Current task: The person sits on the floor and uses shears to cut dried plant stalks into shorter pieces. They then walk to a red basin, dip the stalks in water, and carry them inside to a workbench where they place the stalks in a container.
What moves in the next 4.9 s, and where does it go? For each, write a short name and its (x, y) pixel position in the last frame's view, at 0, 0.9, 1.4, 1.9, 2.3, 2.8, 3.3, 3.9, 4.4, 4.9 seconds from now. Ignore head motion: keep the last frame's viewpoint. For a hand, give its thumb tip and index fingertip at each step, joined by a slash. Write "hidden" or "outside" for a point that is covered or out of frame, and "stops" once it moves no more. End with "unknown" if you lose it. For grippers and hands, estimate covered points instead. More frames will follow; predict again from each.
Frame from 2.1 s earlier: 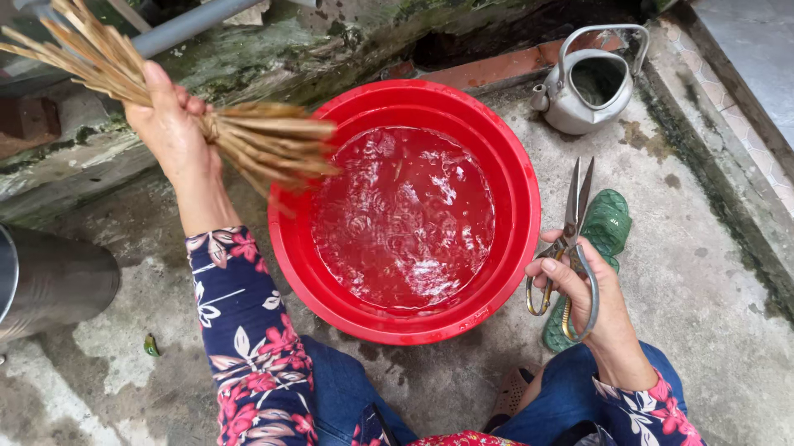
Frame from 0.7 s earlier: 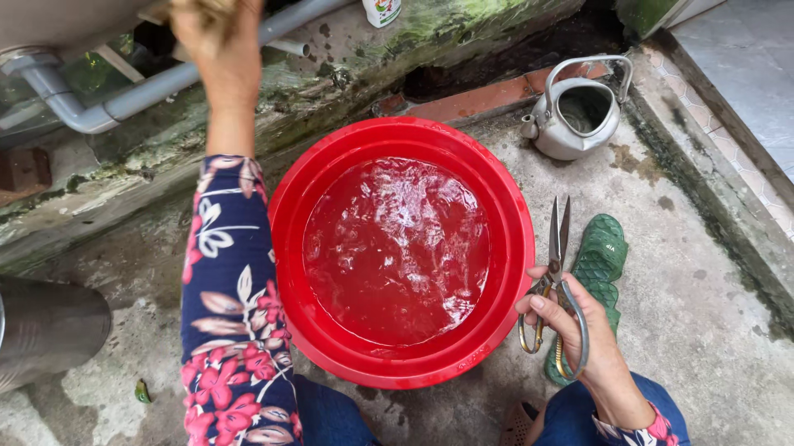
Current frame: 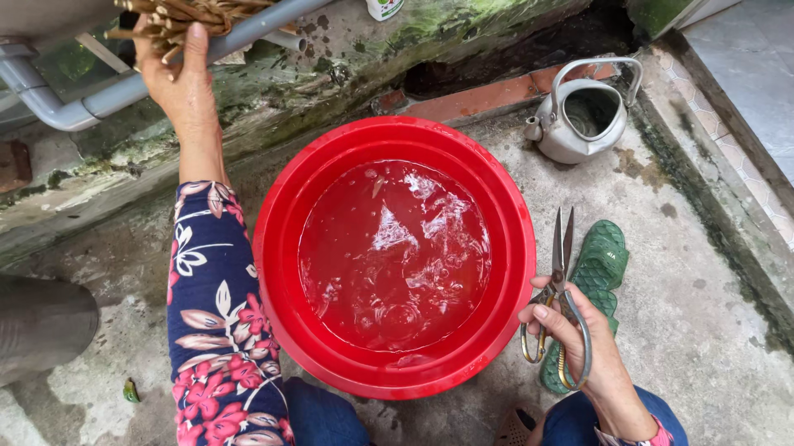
tied bundle of dried stalks: (192, 17) outside outside (51, 288) outside hidden (170, 398) hidden hidden hidden
metal shears: (557, 294) (545, 312) (535, 398) outside outside outside outside hidden hidden hidden
left hand: (198, 31)/(165, 16) (202, 25)/(197, 16) outside outside outside unknown
right hand: (539, 306)/(534, 281) (528, 321)/(524, 301) (520, 391)/(520, 377) outside outside outside outside unknown

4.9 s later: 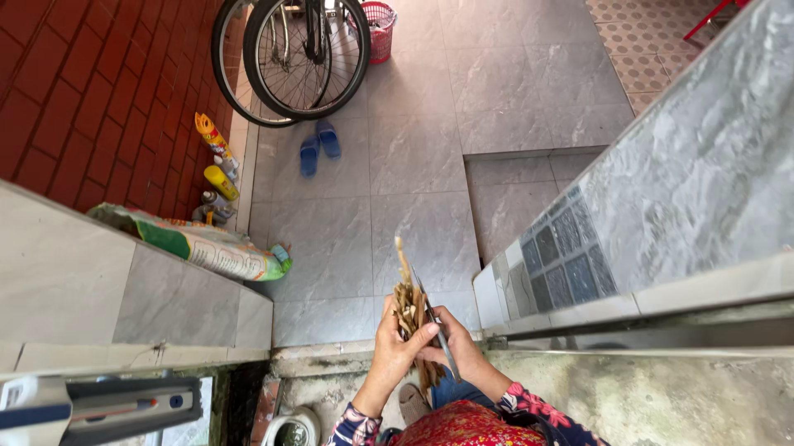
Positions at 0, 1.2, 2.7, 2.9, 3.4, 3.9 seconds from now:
tied bundle of dried stalks: (416, 325) (483, 126) outside outside outside outside
metal shears: (438, 332) (499, 141) outside outside outside outside
left hand: (433, 326)/(417, 296) (460, 176)/(456, 154) outside outside outside outside
right hand: (414, 349)/(420, 316) (482, 127)/(469, 131) outside outside outside outside

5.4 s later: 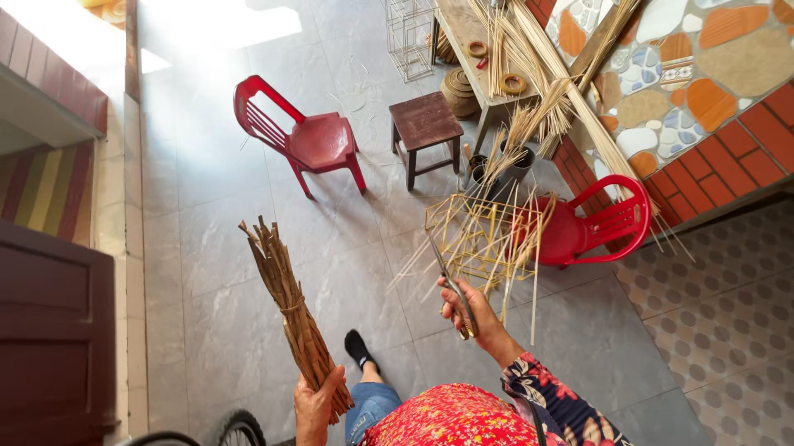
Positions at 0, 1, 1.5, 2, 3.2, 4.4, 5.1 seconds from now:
tied bundle of dried stalks: (295, 316) (306, 153) (349, 115) (379, 72) (384, 47) (413, 76) (413, 91)
metal shears: (454, 290) (425, 202) (440, 196) (432, 162) (416, 170) (467, 184) (474, 177)
left hand: (339, 366)/(332, 365) (304, 189)/(300, 190) (337, 140)/(334, 141) (356, 84)/(355, 88) (369, 59)/(366, 61) (400, 79)/(400, 81) (399, 99)/(401, 103)
right hand: (447, 292)/(441, 286) (416, 193)/(416, 196) (435, 180)/(435, 188) (428, 148)/(431, 158) (412, 159)/(418, 171) (470, 180)/(465, 184) (438, 138)/(442, 143)

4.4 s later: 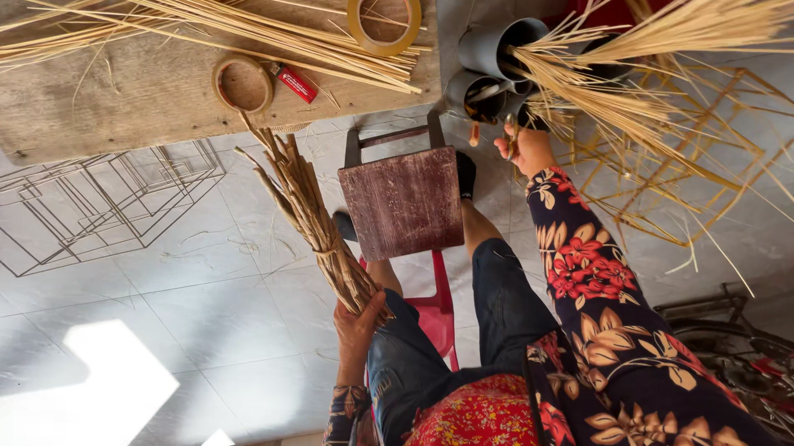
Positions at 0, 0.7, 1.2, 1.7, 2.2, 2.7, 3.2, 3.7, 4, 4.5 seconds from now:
tied bundle of dried stalks: (320, 235) (321, 235) (398, 259) (648, 159) (661, 35) outside stops
metal shears: (511, 128) (490, 103) stops
dark wooden stool: (403, 202) (403, 202) (403, 202) (403, 202) (403, 202) (403, 202) (410, 195) (381, 179) stops
left hand: (381, 293)/(374, 285) (402, 278)/(394, 266) (483, 308)/(469, 272) (415, 309)/(407, 285) (417, 316)/(402, 288) (415, 311)/(389, 286) (394, 287)/(377, 265) (373, 276)/(362, 259) (373, 279)/(365, 263) (354, 285)/(351, 272)
right hand: (506, 122)/(504, 128) (454, 192)/(451, 177) (485, 289)/(503, 251) (682, 200)/(706, 194) (754, 36)/outside (557, 200)/(563, 188) (449, 208)/(460, 203) (432, 178)/(431, 178) (467, 201)/(458, 207) (422, 218)/(435, 208)

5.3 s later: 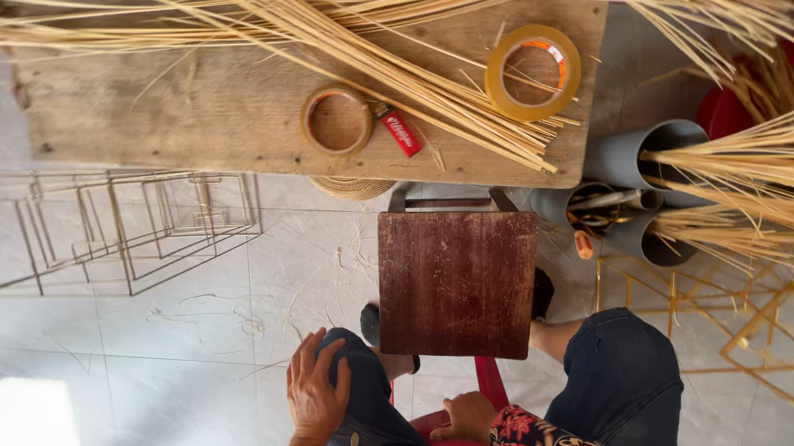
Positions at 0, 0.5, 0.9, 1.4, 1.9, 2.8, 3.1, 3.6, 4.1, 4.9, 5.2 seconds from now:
red plastic chair: (465, 415) (482, 345) (466, 393) (484, 362) stops
knife with black and red handle: hidden hidden hidden (638, 268) (638, 268) (619, 240) (668, 302) (564, 435) outside (562, 284) (586, 283)
thin brownish tape roll: (336, 120) (336, 120) (336, 120) (336, 120) (336, 120) (336, 120) (336, 120) (336, 120) (336, 120) (341, 87) (387, 48)
left hand: (343, 360)/(339, 342) (337, 352)/(333, 340) (324, 363)/(317, 352) (332, 340)/(290, 325) (336, 345)/(333, 333) (344, 342)/(344, 336) (359, 338)/(356, 329) (464, 386)/(461, 351) (486, 387)/(481, 374) (358, 114)/(347, 91) (417, 84)/(410, 71)
right hand: (435, 434)/(457, 414) (449, 390)/(454, 379) (429, 380)/(430, 362) (671, 291)/(654, 283) (604, 240)/(598, 232) (591, 211)/(596, 215) (671, 271)/(664, 263) (608, 382)/(581, 354) (491, 370)/(471, 345) (530, 224)/(513, 219) (539, 231)/(524, 225)

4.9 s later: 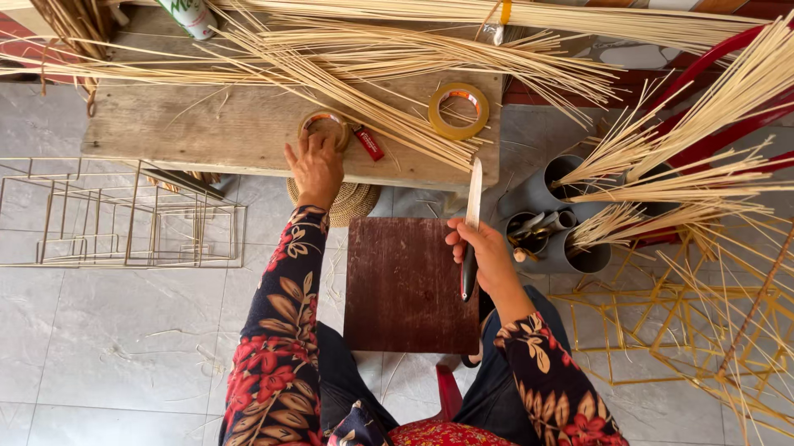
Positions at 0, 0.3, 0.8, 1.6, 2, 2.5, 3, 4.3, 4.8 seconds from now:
knife with black and red handle: (471, 229) (486, 224) (503, 221) (486, 223) (471, 221) (445, 224) (442, 221) (440, 223) (447, 219)
thin brownish tape roll: (325, 130) (359, 93) (457, 108) (457, 108) (377, 97) (214, 123) (176, 96) stops
wide yellow tape roll: (458, 110) (458, 110) (458, 110) (460, 114) (380, 102) (217, 126) (181, 101) stops
red lighter: (368, 142) (368, 142) (368, 142) (368, 142) (368, 142) (368, 142) (368, 142) (177, 90) (172, 95)
left hand: (337, 153)/(330, 135) (377, 121)/(373, 113) (458, 139)/(458, 125) (475, 142)/(451, 75) (403, 134)/(358, 75) (255, 144)/(186, 109) (229, 115)/(152, 78) (193, 103)/(169, 85) (215, 128)/(192, 96)
right hand: (464, 225)/(452, 225) (470, 230)/(460, 228) (475, 232)/(463, 231) (473, 233)/(463, 231) (472, 231)/(462, 228) (459, 236)/(450, 234) (461, 239)/(452, 237) stops

